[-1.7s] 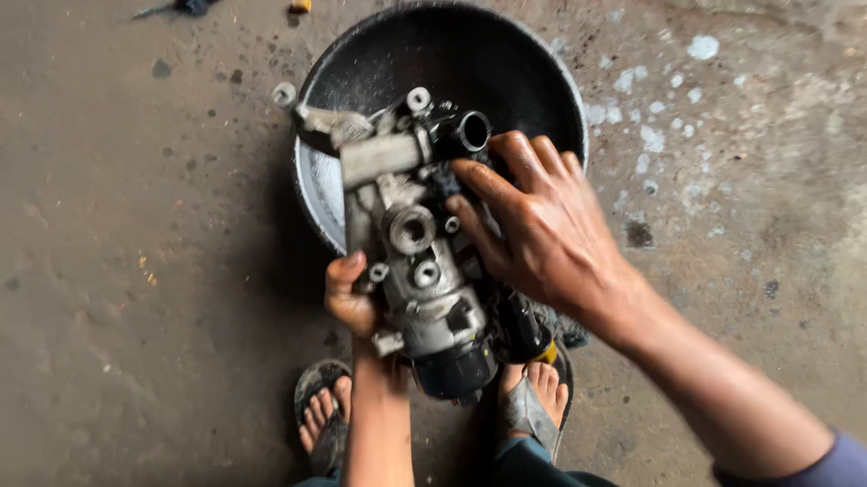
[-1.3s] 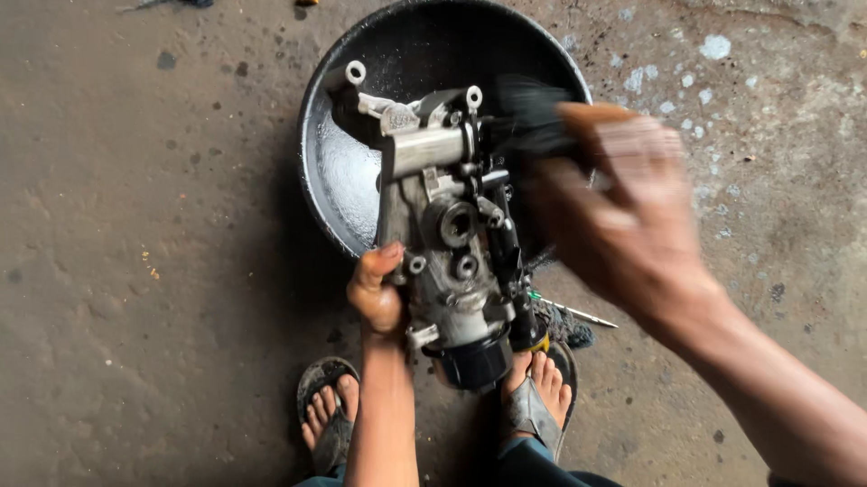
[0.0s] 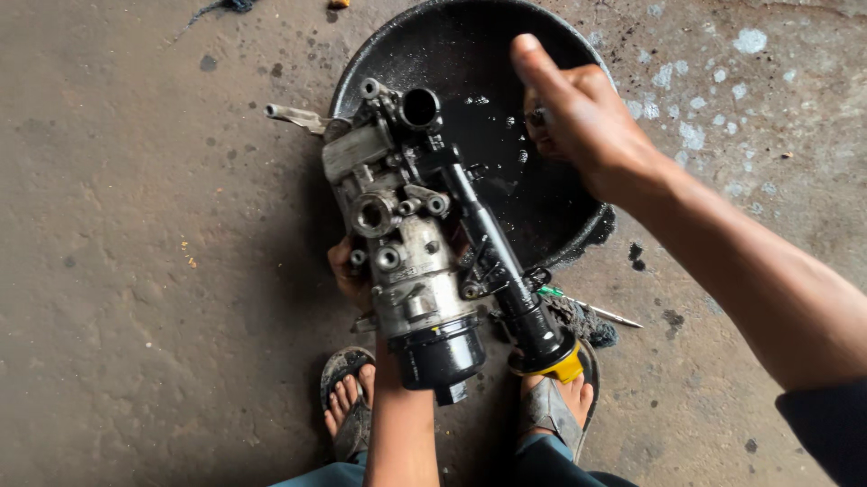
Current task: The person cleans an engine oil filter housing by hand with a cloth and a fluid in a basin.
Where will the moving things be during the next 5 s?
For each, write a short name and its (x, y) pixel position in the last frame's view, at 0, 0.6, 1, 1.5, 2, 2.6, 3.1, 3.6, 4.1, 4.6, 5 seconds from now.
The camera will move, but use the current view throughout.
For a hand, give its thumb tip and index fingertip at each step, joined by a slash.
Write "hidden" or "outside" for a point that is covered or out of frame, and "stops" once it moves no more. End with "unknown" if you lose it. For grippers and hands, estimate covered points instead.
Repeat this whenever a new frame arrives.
metal oil filter housing with yellow cap: (404, 246) (373, 257) (397, 269) (472, 194) (469, 220) (448, 219) (400, 203) (397, 192) (403, 167) (404, 133) (405, 104)
small dark cleaning cloth: (538, 118) (535, 19) (492, 113) (454, 67) (501, 113) (530, 67) (475, 127) hidden hidden hidden (499, 96)
left hand: (394, 241)/(392, 200) (345, 257)/(343, 239) (367, 257)/(368, 255) (404, 219)/(416, 208) (420, 243)/(433, 194) (423, 232)/(419, 170) (420, 237)/(397, 167) (415, 203)/(375, 171) (410, 158)/(400, 131) unknown
right hand: (532, 47)/(547, 123) (499, 16)/(515, 81) (489, 107)/(466, 132) (438, 80)/(436, 35) (510, 89)/(520, 79) (506, 107)/(518, 71) (473, 188)/(452, 168) (295, 235)/(272, 192) (279, 180)/(269, 116) (319, 132)/(324, 50) (500, 125)/(469, 66)

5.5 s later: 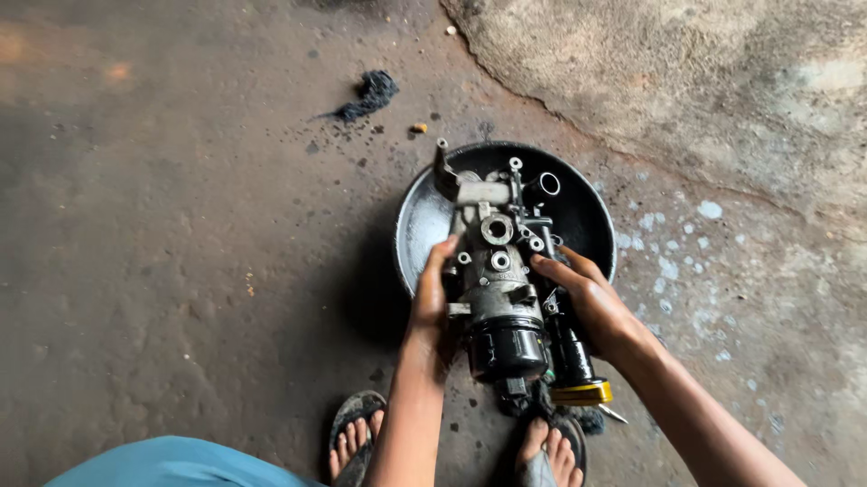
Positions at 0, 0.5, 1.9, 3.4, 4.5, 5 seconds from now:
metal oil filter housing with yellow cap: (501, 271) (488, 287) (499, 314) (523, 317) (520, 304) (516, 306)
small dark cleaning cloth: (555, 268) (524, 269) (515, 256) (559, 208) (539, 214) (544, 237)
left hand: (448, 243)/(480, 244) (493, 225)/(465, 222) (475, 274)/(487, 256) (530, 285)/(507, 255) (526, 276)/(506, 246) (527, 285)/(499, 251)
right hand: (541, 259)/(552, 249) (505, 278)/(540, 237) (524, 262)/(509, 247) (579, 220)/(567, 216) (557, 233)/(549, 224) (558, 252)/(549, 246)

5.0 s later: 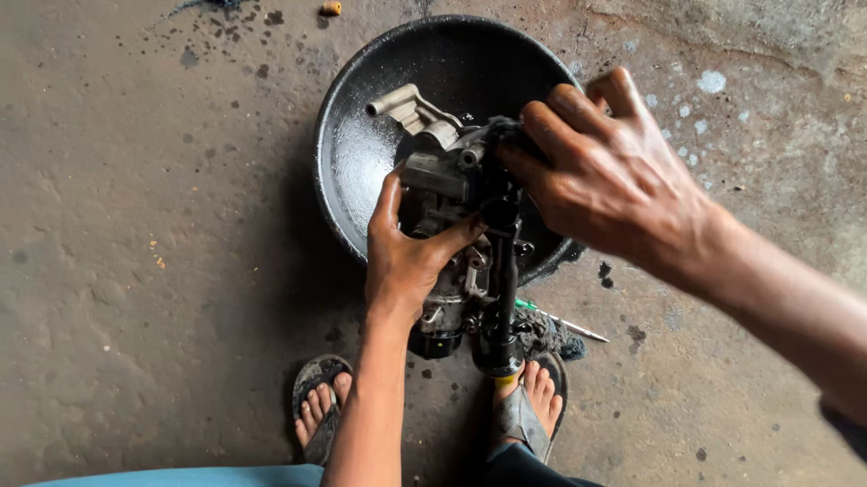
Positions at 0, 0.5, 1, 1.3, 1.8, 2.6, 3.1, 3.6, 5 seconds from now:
metal oil filter housing with yellow cap: (471, 250) (468, 255) (464, 264) (474, 252) (480, 263) (462, 268) (463, 260) (458, 240) (450, 187)
small dark cleaning cloth: (507, 138) (474, 134) (494, 146) (522, 134) (501, 143) (520, 130) (503, 203) (526, 254) (493, 227)
left hand: (484, 222)/(441, 166) (469, 211)/(431, 159) (482, 228)/(443, 162) (506, 223)/(446, 148) (490, 226)/(449, 162) (429, 215)/(439, 189) (430, 206)/(433, 179) (423, 185)/(397, 156) (337, 170)/(366, 138)
right hand: (528, 162)/(515, 153) (528, 180)/(479, 134) (548, 197)/(501, 150) (552, 168)/(521, 142) (549, 169)/(498, 137) (534, 140)/(516, 120) (532, 216)/(513, 211) (545, 272)/(528, 258) (463, 271)/(483, 224)

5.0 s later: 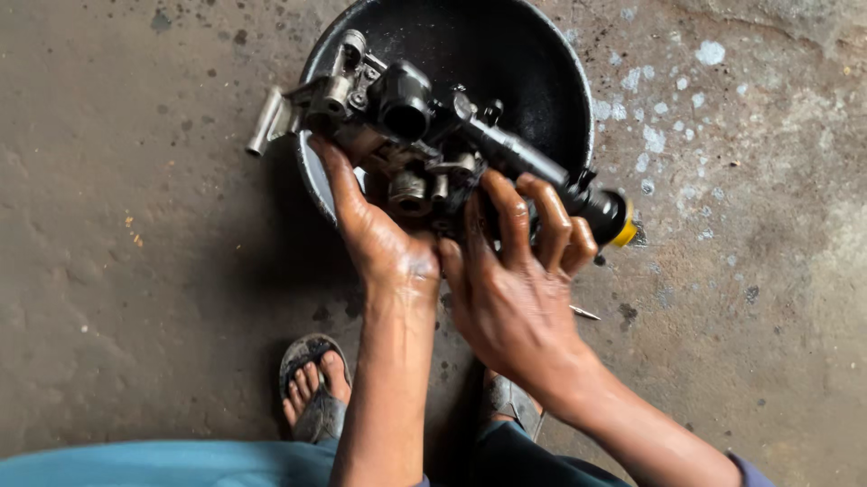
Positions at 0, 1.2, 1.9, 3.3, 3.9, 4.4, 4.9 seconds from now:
metal oil filter housing with yellow cap: (440, 162) (495, 181) (445, 191) (448, 184) (456, 225) (466, 243) (441, 246)
small dark cleaning cloth: (485, 203) hidden hidden (451, 251) (571, 133) (483, 144) (482, 138)
left hand: (320, 145)/(353, 111) (391, 162)/(413, 135) (367, 169)/(451, 155) (394, 176)/(459, 159) (414, 190)/(466, 172) (423, 229)/(462, 207) (400, 303)/(431, 276)
right hand: (454, 249)/(474, 200) (709, 184)/(659, 180) (521, 299)/(515, 271) (508, 338)/(468, 277) (564, 134)/(572, 115) (503, 177)/(491, 154) (554, 131)/(519, 113)

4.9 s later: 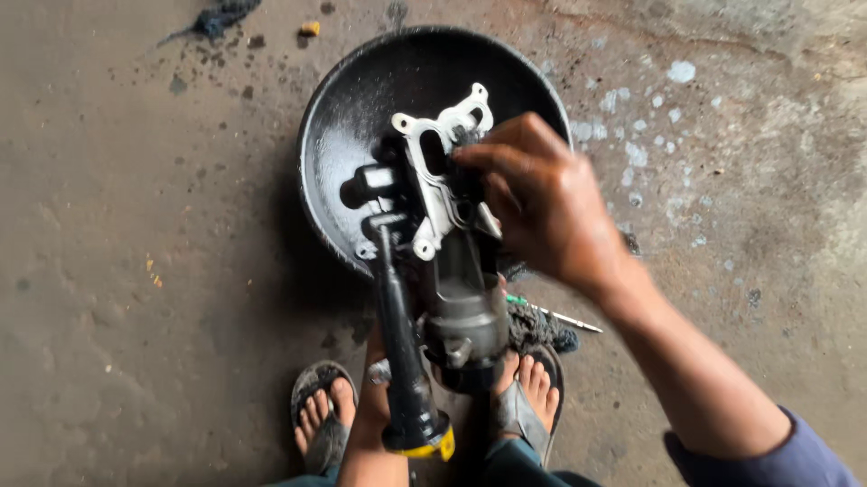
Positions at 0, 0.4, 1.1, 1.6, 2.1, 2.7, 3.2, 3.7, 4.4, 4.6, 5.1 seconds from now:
metal oil filter housing with yellow cap: (440, 257) (402, 257) (403, 241) (409, 248) (393, 226) (376, 229) (419, 226) (408, 235) (409, 227) (384, 218) (372, 217)
small dark cleaning cloth: (467, 152) (454, 209) (447, 141) (453, 139) (441, 222) (403, 215) (491, 238) (436, 246) (508, 275) (445, 280) (468, 252)
left hand: (402, 312)/(433, 287) (356, 321)/(393, 286) (381, 252)/(437, 213) (373, 249)/(443, 227) (370, 238)/(428, 212) (340, 259)/(378, 228) (364, 270)/(393, 242) (391, 260)/(413, 235) (408, 298)/(417, 281) (419, 315)/(423, 300) (406, 254)/(431, 227)
right hand: (533, 142)/(499, 127) (485, 209)/(466, 197) (476, 162)/(472, 143) (483, 144)/(476, 119) (480, 227)/(468, 201) (433, 232)/(416, 195) (494, 261)/(481, 241) (435, 287)/(465, 259) (502, 289)/(478, 250) (486, 291)/(472, 242) (501, 267)/(475, 230)

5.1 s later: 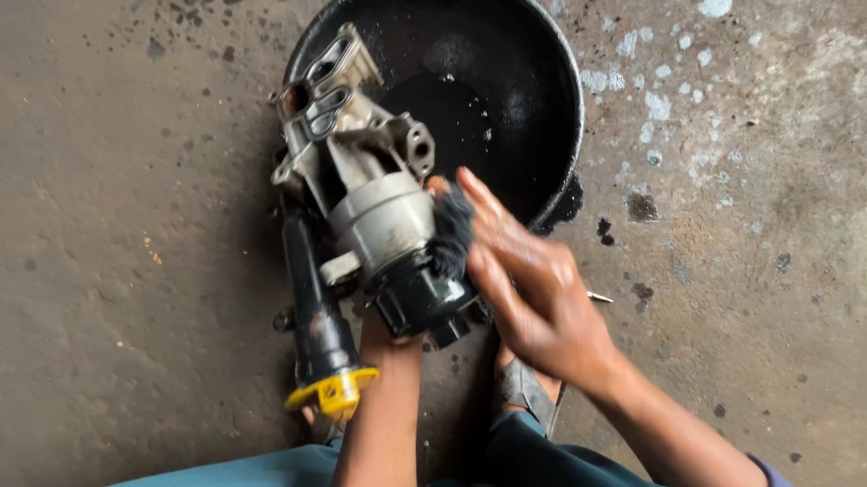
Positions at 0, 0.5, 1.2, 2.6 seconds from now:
metal oil filter housing with yellow cap: (359, 196) (353, 204) (166, 213) (270, 216)
small dark cleaning cloth: (451, 233) (421, 284) (496, 185) (502, 75)
left hand: (396, 233)/(425, 203) (370, 241)/(416, 207) (61, 213)/(142, 172) (291, 199)/(217, 164)
right hand: (485, 249)/(459, 209) (459, 301)/(431, 238) (528, 144)/(488, 162) (505, 8)/(506, 54)

